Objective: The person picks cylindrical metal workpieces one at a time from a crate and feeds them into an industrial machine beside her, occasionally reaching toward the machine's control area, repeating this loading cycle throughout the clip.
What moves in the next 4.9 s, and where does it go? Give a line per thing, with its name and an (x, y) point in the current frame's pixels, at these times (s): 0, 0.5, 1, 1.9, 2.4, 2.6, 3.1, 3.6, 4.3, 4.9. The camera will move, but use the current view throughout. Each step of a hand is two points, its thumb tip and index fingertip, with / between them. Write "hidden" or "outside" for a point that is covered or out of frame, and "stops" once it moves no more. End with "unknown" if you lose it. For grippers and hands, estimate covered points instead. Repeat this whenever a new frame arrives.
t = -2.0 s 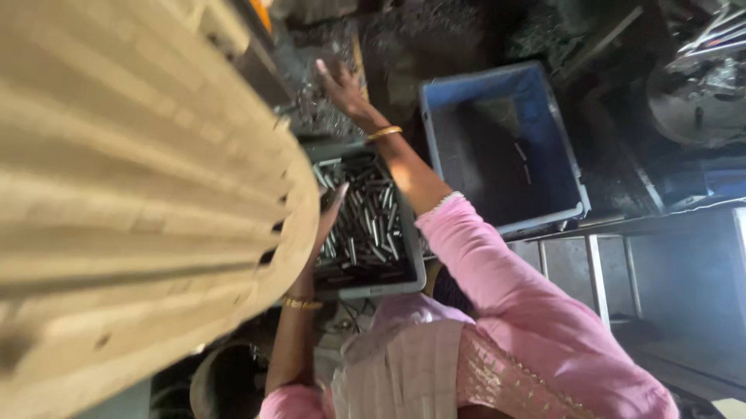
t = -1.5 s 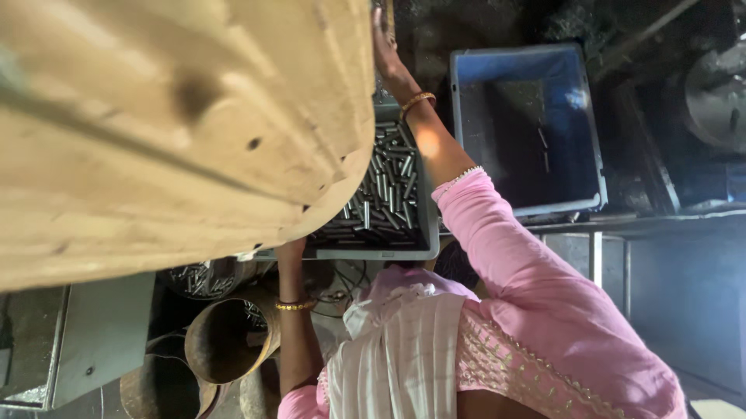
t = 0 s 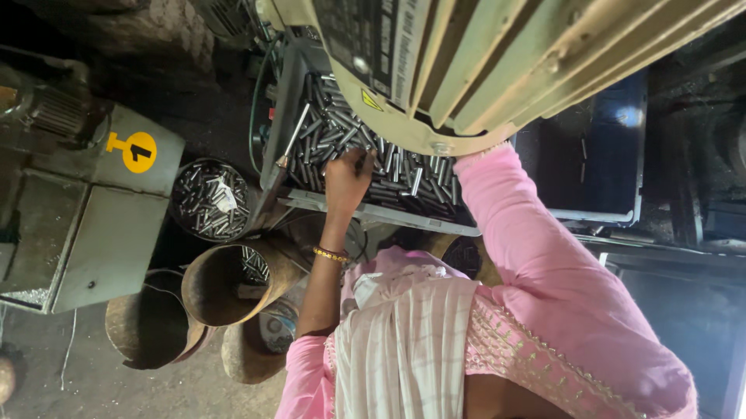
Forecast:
grey-handled metal file: (283, 161) (283, 161) (283, 161) (348, 104) (287, 139) (291, 166) stops
left hand: (373, 153)/(366, 157) (361, 183)/(354, 181) (300, 217)/(239, 177) (366, 110)/(340, 108) (306, 183)/(279, 163) (305, 200)/(264, 169) (317, 246)/(287, 201) (364, 171)/(350, 166) (353, 167)/(342, 168) (341, 170)/(331, 170)
right hand: (425, 29)/(428, 16) (567, 169)/(577, 165) (444, 169)/(455, 156) (415, 176)/(426, 160) (408, 188)/(420, 170) (414, 192)/(419, 171) (414, 176)/(416, 168) (424, 129)/(419, 122) (421, 41)/(418, 30) (434, 16)/(428, 0)

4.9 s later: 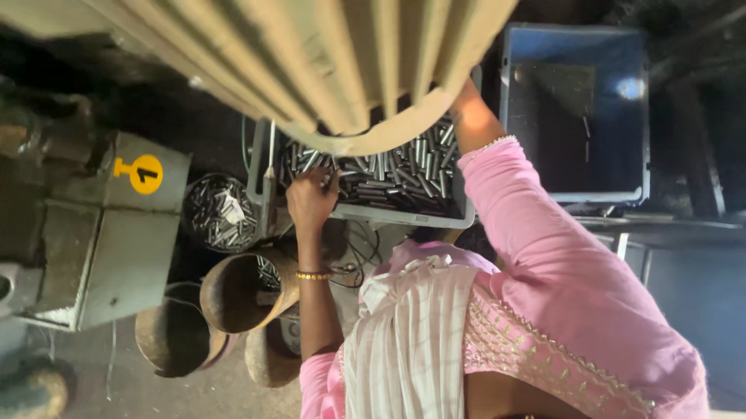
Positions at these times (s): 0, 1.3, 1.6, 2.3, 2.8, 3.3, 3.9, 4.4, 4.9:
left hand: (337, 173)/(328, 173) (338, 182)/(329, 171) outside outside (321, 138)/(326, 137) outside (366, 183)/(361, 176) (354, 161)/(346, 158) (343, 159)/(338, 154)
right hand: (411, 11)/outside outside (373, 1)/outside (369, 19)/outside (408, 184)/(411, 158) (419, 189)/(428, 178) (416, 189)/(425, 183) (413, 187)/(423, 183) (415, 186)/(426, 190)

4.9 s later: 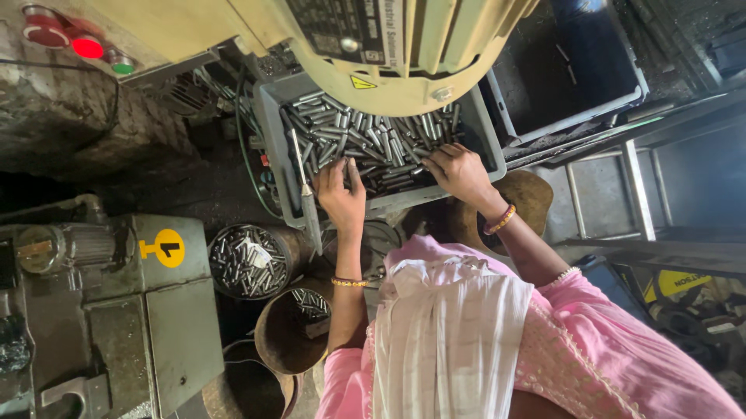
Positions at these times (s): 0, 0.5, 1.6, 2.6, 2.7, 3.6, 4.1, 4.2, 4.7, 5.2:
left hand: (350, 162)/(344, 159) (348, 163)/(342, 161) (406, 102)/(392, 88) (365, 166)/(353, 163) (347, 201)/(335, 192) (354, 188)/(345, 193) (365, 178)/(355, 187) (368, 175)/(357, 182) (379, 165)/(372, 169) (379, 158)/(368, 164)
right hand: (425, 163)/(436, 163) (425, 163)/(437, 164) (384, 50)/(384, 44) outside outside (367, 1)/outside (356, 38)/(344, 23) (357, 38)/(346, 24) (386, 31)/(379, 14) (365, 1)/outside

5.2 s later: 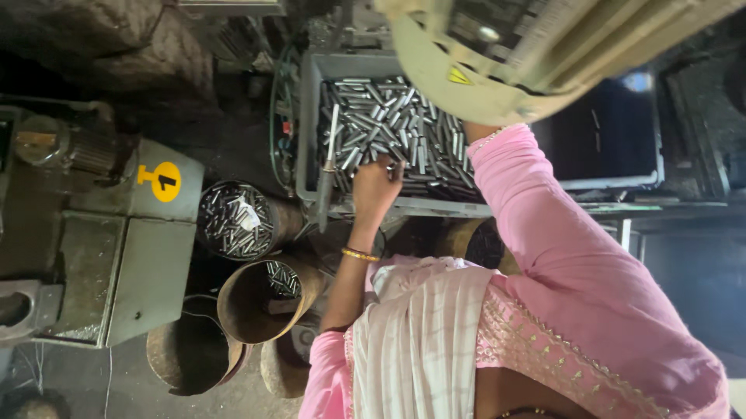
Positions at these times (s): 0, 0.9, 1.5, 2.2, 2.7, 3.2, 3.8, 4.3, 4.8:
left hand: (403, 163)/(391, 166) (404, 171)/(392, 174) (399, 175)/(384, 175) (406, 174)/(390, 180) (404, 173)/(388, 181) (393, 172)/(379, 180) (373, 182)/(362, 169) (365, 186)/(353, 174) (461, 7)/(448, 6)
right hand: (439, 12)/outside (565, 129)/(576, 121) (470, 148)/(474, 138) (452, 66)/(455, 51) (423, 27)/(424, 9) (470, 34)/(461, 12) outside outside (404, 8)/outside

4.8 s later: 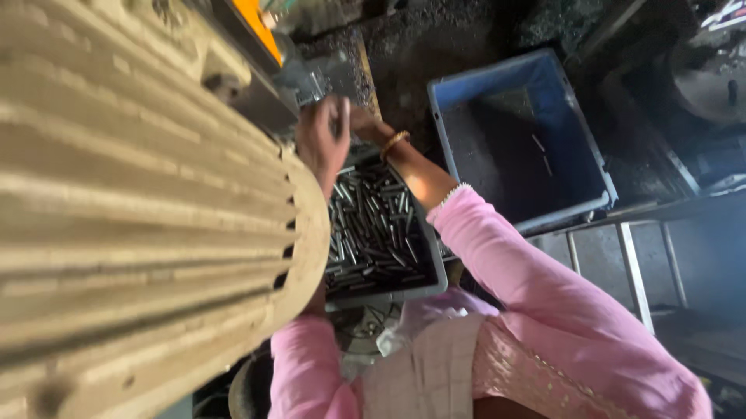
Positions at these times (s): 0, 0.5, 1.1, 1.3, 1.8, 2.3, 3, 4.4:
left hand: (346, 105)/(337, 106) outside/(300, 12) (364, 222)/(357, 208) (229, 233)/(238, 237) (102, 158)/(86, 150) (260, 280)/(253, 276) (321, 252)/(317, 248) (314, 255)/(309, 252)
right hand: (303, 114)/(303, 101) (298, 129)/(296, 87) (377, 212)/(371, 191) (376, 262)/(377, 244) (379, 264)/(388, 249) (374, 267)/(386, 255) (369, 267)/(381, 258) (373, 269)/(383, 269)

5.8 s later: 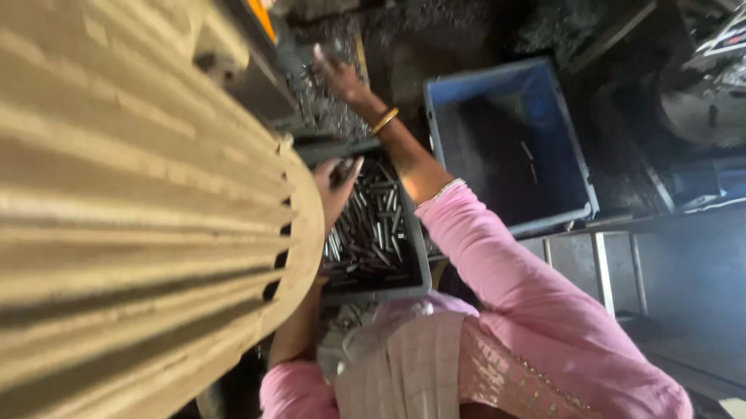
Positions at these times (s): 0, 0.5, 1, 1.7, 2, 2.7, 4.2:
grey-handled metal file: (245, 272) (245, 272) (245, 272) (245, 272) (245, 272) (324, 225) (285, 236)
left hand: (360, 181)/(340, 193) (301, 272)/(295, 265) (310, 249)/(304, 249) (316, 249)/(309, 248) (295, 299)/(234, 310) (332, 260)/(307, 245) (305, 267)/(267, 248)

